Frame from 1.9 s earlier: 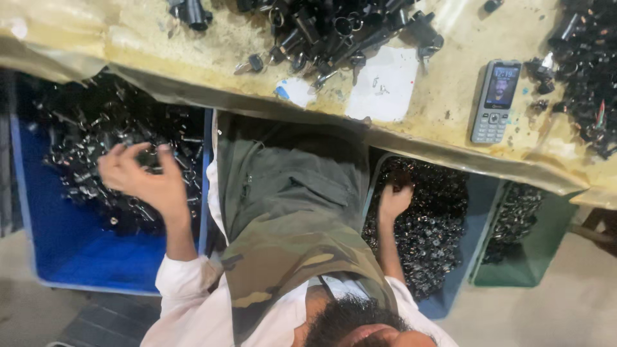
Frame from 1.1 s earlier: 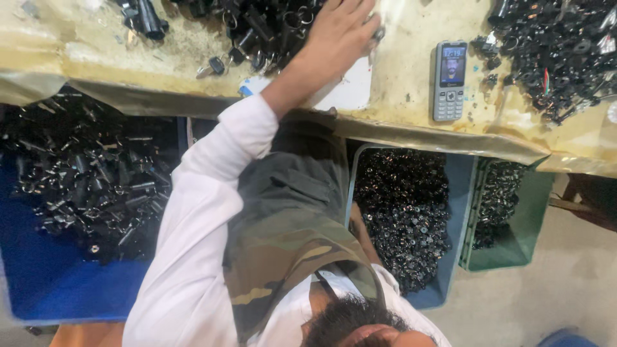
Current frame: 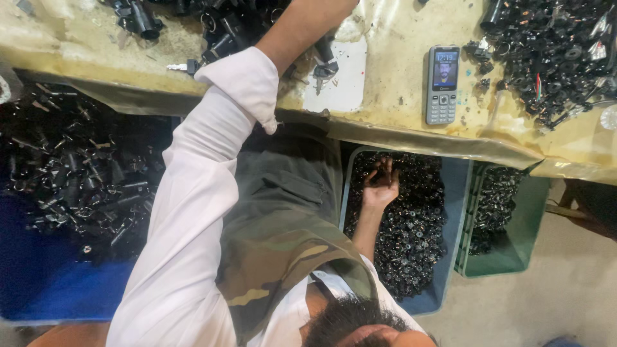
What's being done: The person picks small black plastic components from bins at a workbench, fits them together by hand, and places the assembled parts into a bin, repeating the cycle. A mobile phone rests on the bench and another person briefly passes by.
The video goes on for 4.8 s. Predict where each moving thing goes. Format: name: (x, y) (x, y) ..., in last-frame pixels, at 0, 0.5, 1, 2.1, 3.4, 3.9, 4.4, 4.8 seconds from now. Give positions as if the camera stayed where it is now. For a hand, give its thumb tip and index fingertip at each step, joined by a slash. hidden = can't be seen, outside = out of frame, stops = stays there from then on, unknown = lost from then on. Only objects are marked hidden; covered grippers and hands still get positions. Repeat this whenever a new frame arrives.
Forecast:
black lock barrel with keys: hidden hidden (247, 22) (269, 181) hidden hidden hidden hidden
black lock barrel with keys: hidden hidden hidden (226, 73) (235, 75) (274, 155) (271, 169) (164, 151)
handful of small black plastic caps: (383, 173) (382, 180) (331, 181) (301, 180) (305, 174) (315, 172) (297, 171) (310, 167)
right hand: (404, 160)/(397, 144) (411, 161)/(403, 148) (347, 166)/(331, 164) (278, 179)/(278, 174) (295, 178)/(296, 169) (297, 174)/(303, 168) (279, 170)/(280, 163) (303, 154)/(297, 145)

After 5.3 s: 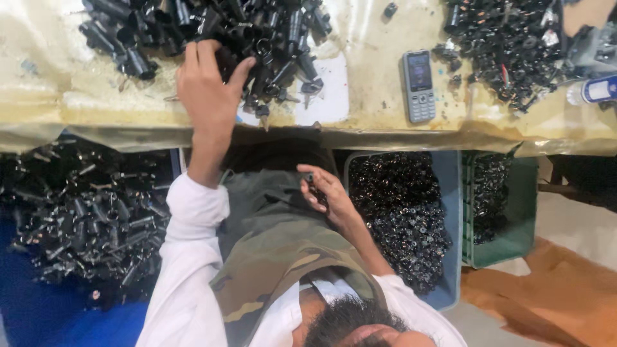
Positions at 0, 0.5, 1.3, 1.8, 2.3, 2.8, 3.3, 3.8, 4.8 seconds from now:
black lock barrel with keys: (226, 62) (270, 149) (273, 193) hidden hidden hidden hidden hidden hidden
black lock barrel with keys: hidden hidden (218, 65) (218, 65) (230, 64) (256, 158) (270, 180) hidden hidden
black lock barrel with keys: hidden hidden hidden hidden (235, 70) (235, 70) (235, 70) (235, 70) (275, 174)
handful of small black plastic caps: (314, 188) (312, 185) (298, 184) (310, 175) (318, 180) (304, 171) (295, 178) (315, 188) (305, 171)
left hand: (249, 63)/(219, 49) (269, 156)/(276, 127) (276, 202)/(273, 170) (196, 143)/(193, 131) (233, 74)/(221, 61) (264, 170)/(263, 135) (274, 190)/(270, 157) (152, 196)/(137, 185) (285, 187)/(280, 150)
right hand: (316, 172)/(300, 167) (312, 182)/(304, 176) (279, 190)/(277, 186) (315, 156)/(296, 159) (318, 174)/(312, 163) (304, 166)/(305, 165) (284, 181)/(283, 175) (306, 167)/(296, 169) (291, 175)/(299, 168)

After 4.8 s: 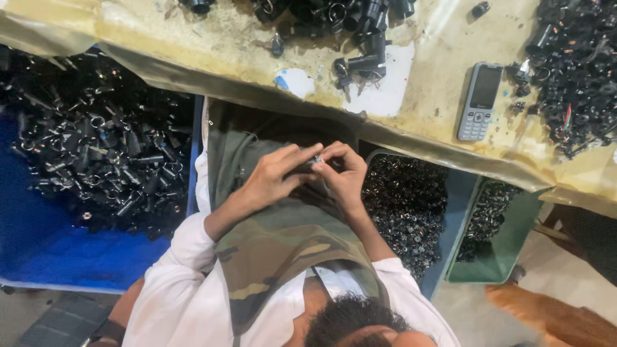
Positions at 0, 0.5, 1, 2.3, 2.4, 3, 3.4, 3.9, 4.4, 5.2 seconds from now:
black lock barrel with keys: (307, 164) (300, 177) hidden hidden hidden hidden hidden hidden hidden hidden
black lock barrel with keys: hidden hidden hidden hidden hidden hidden (265, 6) (299, 158) (297, 180) hidden
handful of small black plastic caps: (332, 164) (331, 176) (336, 169) (320, 173) (321, 176) (322, 173) (331, 176) (319, 157) hidden hidden
left hand: (310, 177)/(318, 140) (307, 186)/(315, 152) (169, 143)/(149, 130) (295, 186)/(301, 150) (297, 190)/(303, 156) (245, 106)/(238, 90) (290, 9)/outside (300, 172)/(308, 137) (298, 190)/(307, 156) (408, 96)/(419, 63)
right hand: (317, 164)/(326, 159) (311, 175)/(313, 169) (336, 163)/(330, 157) (305, 174)/(306, 167) (305, 178)/(305, 172) (318, 171)/(312, 162) (334, 176)/(331, 162) (315, 158)/(319, 150) (304, 179)/(304, 177) (340, 198)/(341, 197)

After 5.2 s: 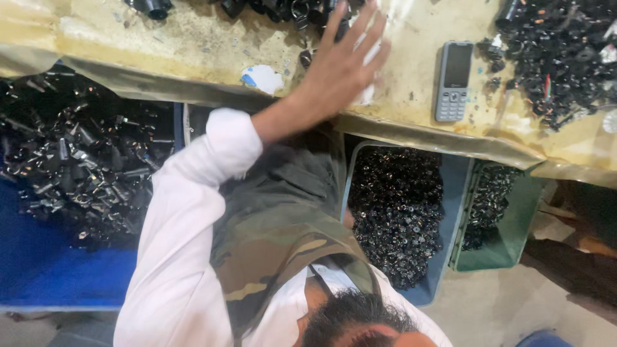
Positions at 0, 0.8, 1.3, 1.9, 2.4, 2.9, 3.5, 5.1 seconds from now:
black lock barrel with keys: hidden hidden hidden (280, 51) (278, 153) (274, 165) hidden hidden
handful of small black plastic caps: hidden (367, 180) (376, 186) (332, 168) (312, 153) (303, 165) (309, 166) (292, 157)
left hand: (374, 77)/(380, 41) (334, 35)/(344, 20) (350, 1)/outside (280, 69)/(283, 34) (285, 169)/(285, 126) (277, 179)/(279, 140) (198, 112)/(195, 93) (251, 163)/(248, 138)
right hand: (327, 191)/(329, 190) (380, 160)/(373, 151) (390, 168)/(389, 153) (348, 156)/(330, 144) (307, 148)/(308, 146) (282, 167)/(284, 161) (316, 148)/(302, 157) (286, 151)/(281, 141)

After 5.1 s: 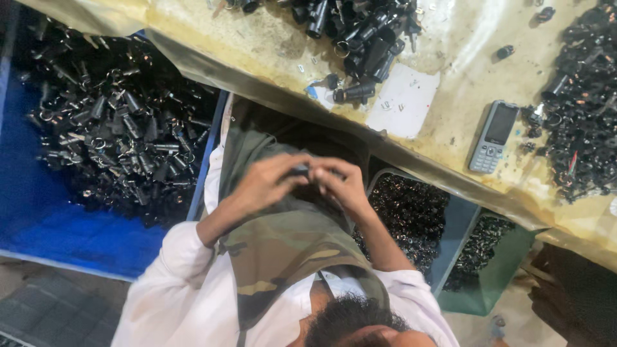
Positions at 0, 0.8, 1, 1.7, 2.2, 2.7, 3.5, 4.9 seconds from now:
black lock barrel with keys: hidden hidden (234, 8) (311, 176) (215, 150) hidden hidden hidden
handful of small black plastic caps: (328, 178) (352, 192) (353, 196) (338, 179) (346, 171) (333, 179) (353, 175) (344, 187)
right hand: (324, 171)/(320, 160) (367, 176)/(348, 176) (360, 188)/(351, 178) (320, 177)/(322, 169) (348, 161)/(338, 153) (331, 182)/(325, 171) (333, 172)/(345, 167) (344, 184)/(337, 174)

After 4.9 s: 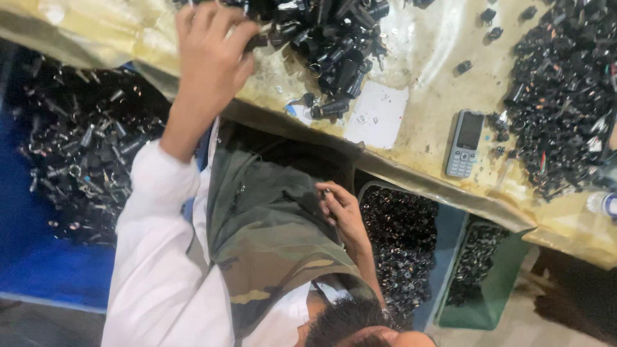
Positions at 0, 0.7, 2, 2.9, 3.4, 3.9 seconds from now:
black lock barrel with keys: (255, 40) (297, 174) hidden hidden hidden hidden
black lock barrel with keys: hidden hidden hidden (269, 135) (300, 177) (282, 192)
handful of small black plastic caps: (327, 198) (322, 179) (326, 197) (321, 198) (325, 180) (309, 196)
left hand: (248, 59)/(252, 33) (299, 186)/(308, 150) unknown
right hand: (327, 195)/(320, 186) (308, 175)/(313, 170) (334, 194)/(322, 184) (329, 201)/(318, 195) (310, 179)/(316, 174) (294, 194)/(292, 184)

